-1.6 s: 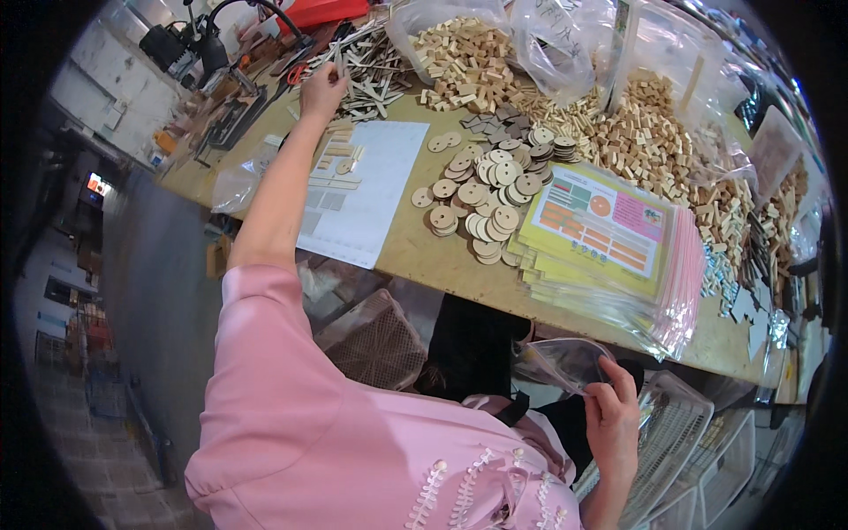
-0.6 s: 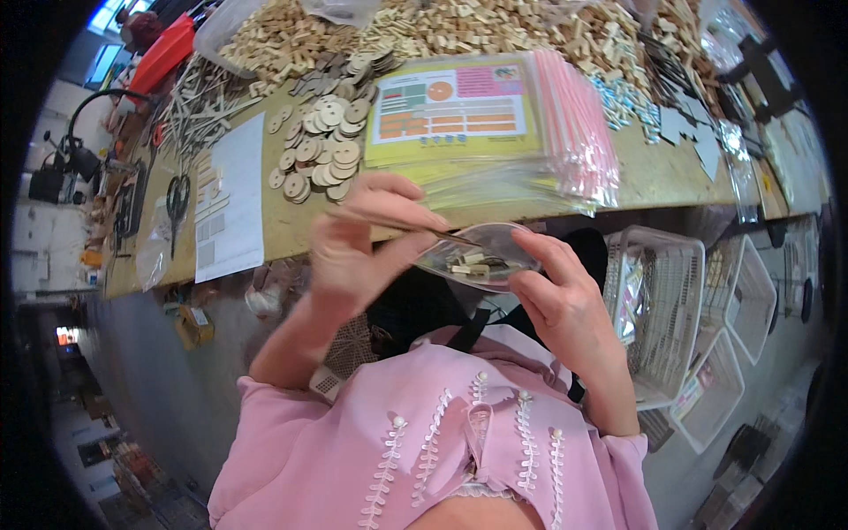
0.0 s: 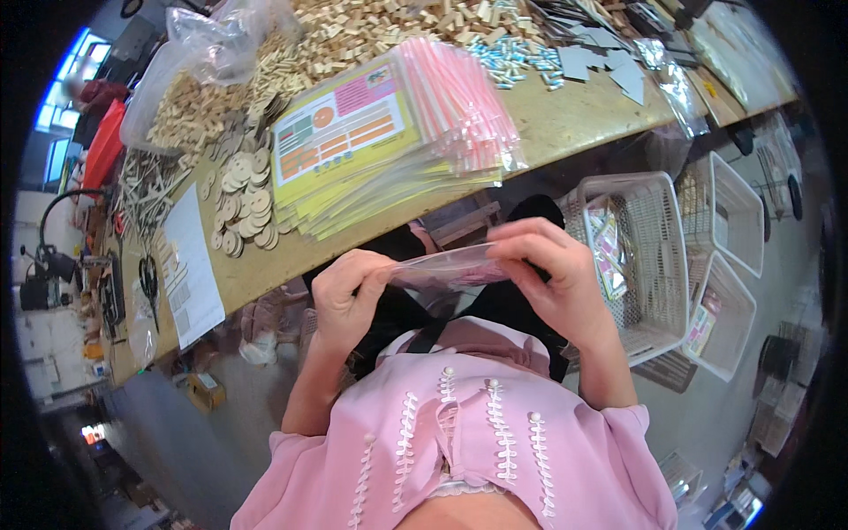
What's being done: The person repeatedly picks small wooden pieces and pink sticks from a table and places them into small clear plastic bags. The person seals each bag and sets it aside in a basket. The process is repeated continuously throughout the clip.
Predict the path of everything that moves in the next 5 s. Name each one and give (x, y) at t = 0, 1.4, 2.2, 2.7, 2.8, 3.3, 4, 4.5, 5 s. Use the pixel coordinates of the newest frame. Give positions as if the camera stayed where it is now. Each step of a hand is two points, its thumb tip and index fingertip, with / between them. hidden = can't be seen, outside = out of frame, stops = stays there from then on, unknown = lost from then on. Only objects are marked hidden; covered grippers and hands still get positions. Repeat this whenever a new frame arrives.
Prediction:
clear zip bag with printed card: (444, 269) (649, 244) hidden hidden hidden hidden hidden hidden hidden
clear zip bag with printed card: (342, 129) (337, 126) (368, 187) (451, 250) (477, 255) (477, 233) (547, 231) (588, 181) (596, 187)
left hand: (388, 266)/(393, 265) (422, 150)/(405, 114) (427, 255)/(425, 252) (469, 288)/(468, 281) (460, 275)/(463, 270) (450, 247)/(458, 241) (566, 91)/(571, 64) (606, 73)/(608, 73) (617, 23)/(608, 8)
right hand: (501, 263)/(495, 249) (690, 261)/(688, 258) (462, 194)/(458, 209) (469, 270)/(473, 282) (474, 267)/(478, 281) (493, 286)/(487, 260) (586, 258)/(592, 248) (618, 216)/(625, 209) (624, 220)/(632, 210)

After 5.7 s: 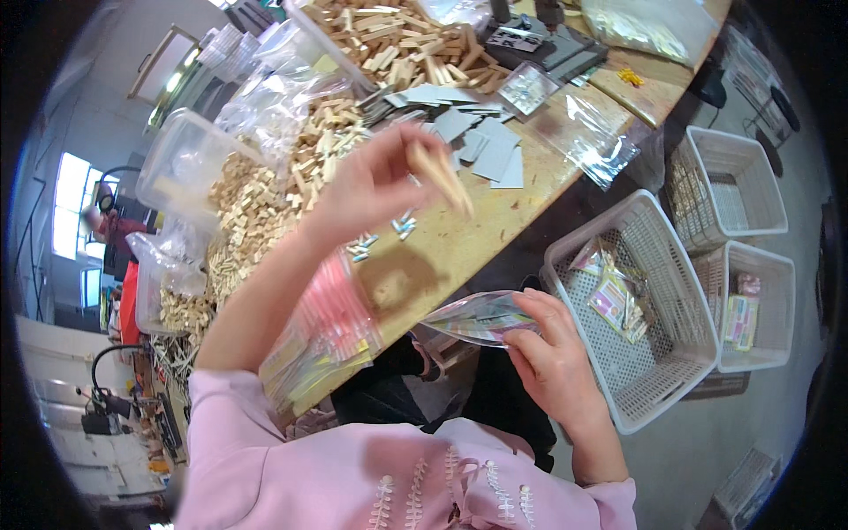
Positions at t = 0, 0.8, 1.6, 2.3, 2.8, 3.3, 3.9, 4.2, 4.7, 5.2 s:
clear zip bag with printed card: (477, 319) (431, 356) (427, 352) (429, 353) (424, 388) (369, 399) (362, 403) (355, 408) (331, 408) (339, 407)
long wooden blocks: (441, 178) (455, 359) hidden hidden hidden hidden hidden hidden hidden hidden
short wooden blocks: hidden (328, 162) (340, 207) (444, 364) hidden hidden hidden hidden hidden hidden
left hand: (435, 184)/(441, 146) (342, 178)/(324, 157) (344, 221)/(347, 207) (397, 223)/(397, 215) (409, 382)/(407, 369) (272, 251)/(277, 241) (281, 239)/(280, 231) (273, 264)/(268, 253) (253, 326)/(251, 311) (255, 268)/(251, 265)
right hand: (511, 348)/(514, 336) (463, 381)/(466, 375) (462, 378)/(462, 370) (464, 380)/(468, 376) (437, 400)/(443, 395) (407, 417)/(401, 411) (395, 418)/(392, 414) (388, 421)/(384, 418) (364, 425)/(354, 421) (369, 422)/(361, 419)

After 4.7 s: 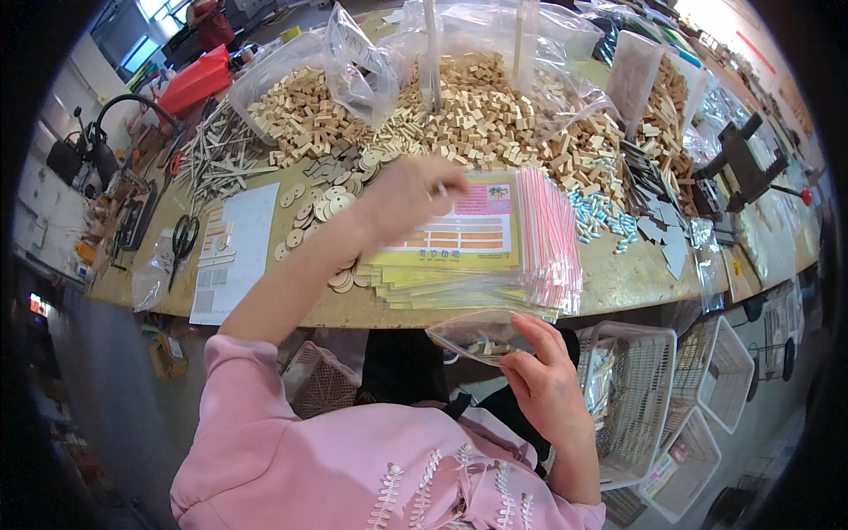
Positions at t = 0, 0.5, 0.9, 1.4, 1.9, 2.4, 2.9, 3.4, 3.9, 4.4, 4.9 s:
clear zip bag with printed card: (480, 338) (480, 340) (477, 339) (463, 338) (470, 364) (477, 367) (455, 348) (457, 349) (450, 348) (439, 344) (448, 348)
round wooden disc: hidden hidden hidden hidden hidden hidden hidden hidden (340, 223) (454, 357) hidden
left hand: (457, 207)/(461, 193) (416, 151)/(411, 145) (426, 137)/(418, 140) (484, 268)/(477, 268) (481, 342)/(466, 334) (475, 347)/(461, 341) (345, 213)/(340, 197) (350, 219)/(342, 218) (337, 231)/(341, 218) (385, 230)/(389, 213) (325, 171)/(314, 165)
right hand: (506, 370)/(509, 362) (505, 369)/(508, 363) (505, 366)/(510, 360) (495, 362)/(497, 355) (488, 366)/(486, 360) (480, 373)/(479, 367) (485, 376)/(486, 371) (487, 375)/(486, 370) (480, 377)/(478, 371) (472, 369)/(473, 362) (481, 372)/(480, 366)

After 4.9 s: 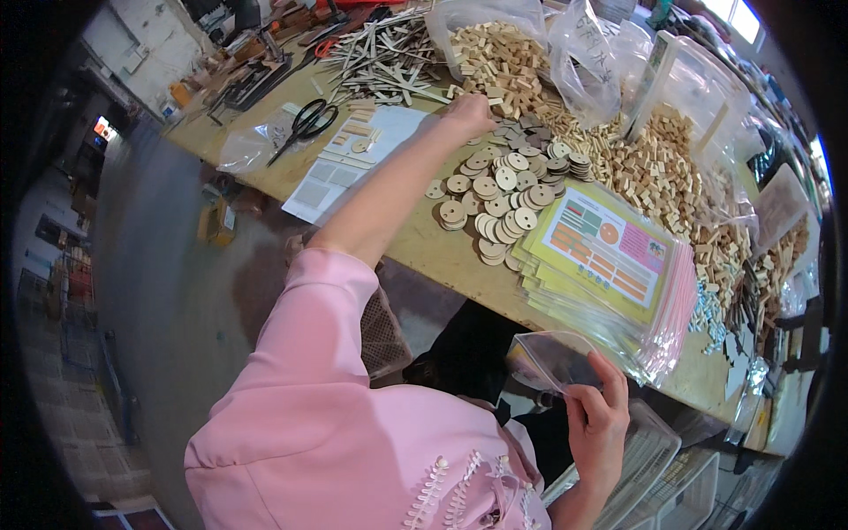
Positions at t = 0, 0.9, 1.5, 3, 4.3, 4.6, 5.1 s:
small pale wooden blocks: hidden hidden hidden hidden (488, 92) (480, 87) (511, 107)
left hand: (493, 131)/(482, 120) (471, 109)/(476, 105) (473, 107)/(482, 103) (493, 135)/(488, 128) (485, 102)/(484, 82) (481, 76)/(481, 72) (511, 109)/(501, 103)

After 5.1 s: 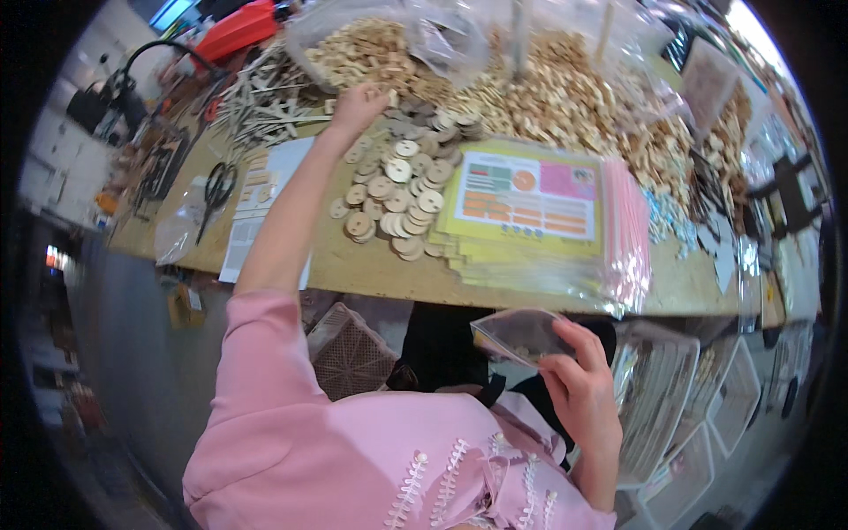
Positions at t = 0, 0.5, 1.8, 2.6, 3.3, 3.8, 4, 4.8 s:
clear zip bag with printed card: (519, 339) (528, 341) (526, 342) (527, 341) (560, 359) (546, 363) (552, 361) (553, 372)
small pale wooden blocks: (390, 98) (530, 347) hidden hidden hidden hidden hidden hidden
long thin wooden strips: hidden hidden (256, 87) (365, 186) (568, 360) hidden hidden hidden
left hand: (389, 100)/(380, 98) (527, 337)/(557, 314) (265, 85)/(265, 83) (358, 157)/(342, 158) (522, 349)/(526, 342) (500, 339)/(511, 340) (521, 351)/(539, 336) (561, 367)/(562, 362)
right hand: (545, 372)/(547, 363) (538, 372)/(542, 362) (549, 374)/(551, 367) (551, 381)/(553, 375) (582, 383)/(590, 378) (604, 379)/(609, 368) (594, 375)/(598, 362) (576, 368)/(579, 363)

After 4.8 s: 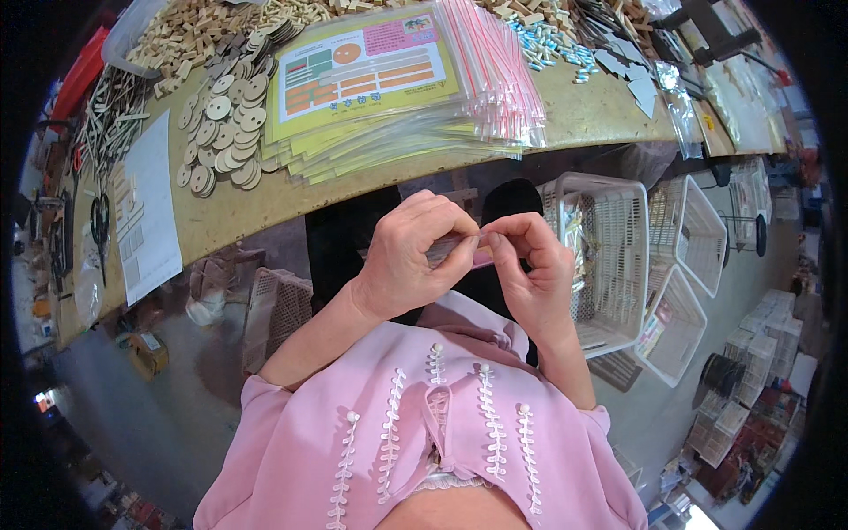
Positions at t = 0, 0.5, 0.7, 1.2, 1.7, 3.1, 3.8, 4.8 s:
clear zip bag with printed card: (464, 250) (521, 245) (592, 240) (600, 254) hidden hidden hidden hidden
clear zip bag with printed card: (360, 69) (360, 69) (360, 69) (357, 63) (353, 66) (502, 223) (496, 252) (602, 193)
left hand: (467, 241)/(464, 234) (475, 240)/(474, 239) (471, 196)/(470, 193) (423, 87)/(411, 82) (394, 63)/(390, 84) (447, 222)/(453, 228) (475, 244)/(476, 235) (616, 34)/(601, 32)
right hand: (488, 237)/(490, 229) (578, 231)/(578, 225) (657, 255)/(653, 250) (630, 261)/(630, 251) (516, 205)/(509, 197) (474, 244)/(468, 262) (525, 270)/(526, 260) (610, 228)/(621, 221)

